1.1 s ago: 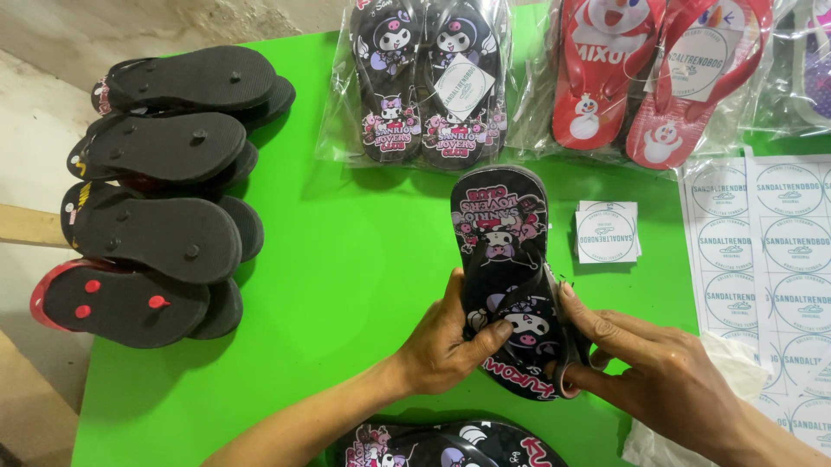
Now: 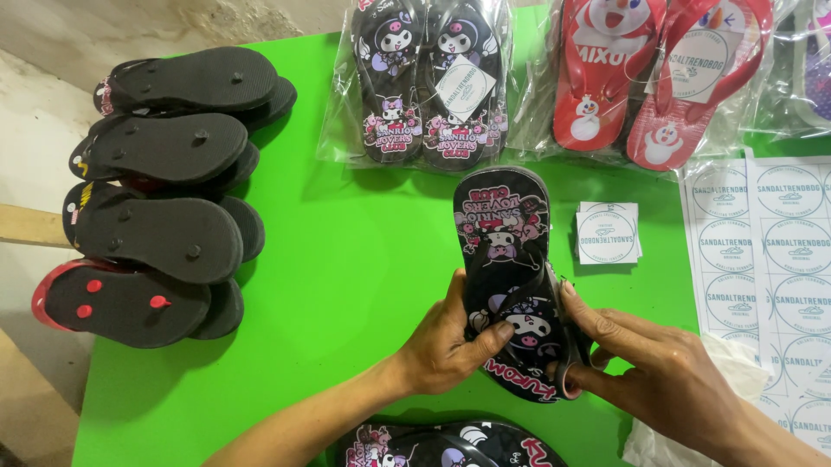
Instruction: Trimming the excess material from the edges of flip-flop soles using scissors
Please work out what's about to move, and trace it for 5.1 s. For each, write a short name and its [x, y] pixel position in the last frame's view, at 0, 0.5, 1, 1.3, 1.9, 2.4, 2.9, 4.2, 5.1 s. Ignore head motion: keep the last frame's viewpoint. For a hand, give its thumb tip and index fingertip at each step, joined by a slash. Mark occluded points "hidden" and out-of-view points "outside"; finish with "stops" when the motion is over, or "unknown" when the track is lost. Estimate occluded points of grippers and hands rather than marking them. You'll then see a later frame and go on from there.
black Kuromi flip-flop: [513, 287] [507, 279] [510, 282] [511, 283] [511, 284] [512, 284] [528, 305] [528, 315] [518, 361]
black-handled scissors: [567, 324] [566, 326] [566, 323] [566, 323] [568, 325] [572, 325] [584, 314] [576, 315] [557, 333]
left hand: [508, 327]/[504, 283] [501, 314]/[500, 279] [506, 319]/[501, 290] [506, 322]/[500, 288] [501, 315]/[499, 287] [499, 314]/[496, 290] [519, 348]/[516, 300] [534, 373]/[528, 306] [497, 302]/[504, 281]
right hand: [562, 376]/[561, 294] [562, 379]/[560, 290] [560, 374]/[564, 287] [560, 374]/[563, 288] [561, 377]/[564, 288] [567, 378]/[566, 293] [575, 358]/[588, 274] [576, 358]/[579, 279] [569, 387]/[546, 304]

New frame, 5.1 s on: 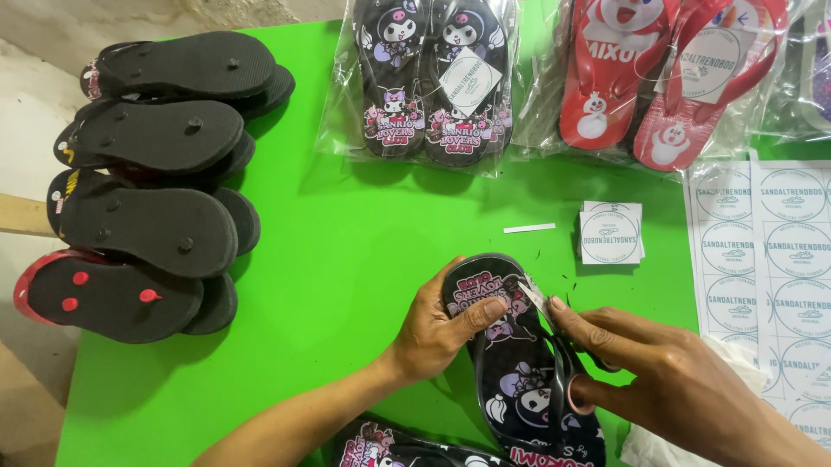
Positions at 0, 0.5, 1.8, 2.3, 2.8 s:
black Kuromi flip-flop: [522, 363] [524, 367] [521, 365] [512, 315] [522, 301]
black-handled scissors: [560, 335] [562, 338] [572, 337] [594, 293] [587, 282]
left hand: [501, 303]/[508, 281] [508, 312]/[515, 287] [504, 305]/[515, 289] [427, 237]/[468, 223] [499, 371]/[523, 267]
right hand: [571, 389]/[550, 305] [578, 388]/[551, 306] [580, 392]/[558, 298] [593, 346]/[585, 258] [603, 327]/[570, 250]

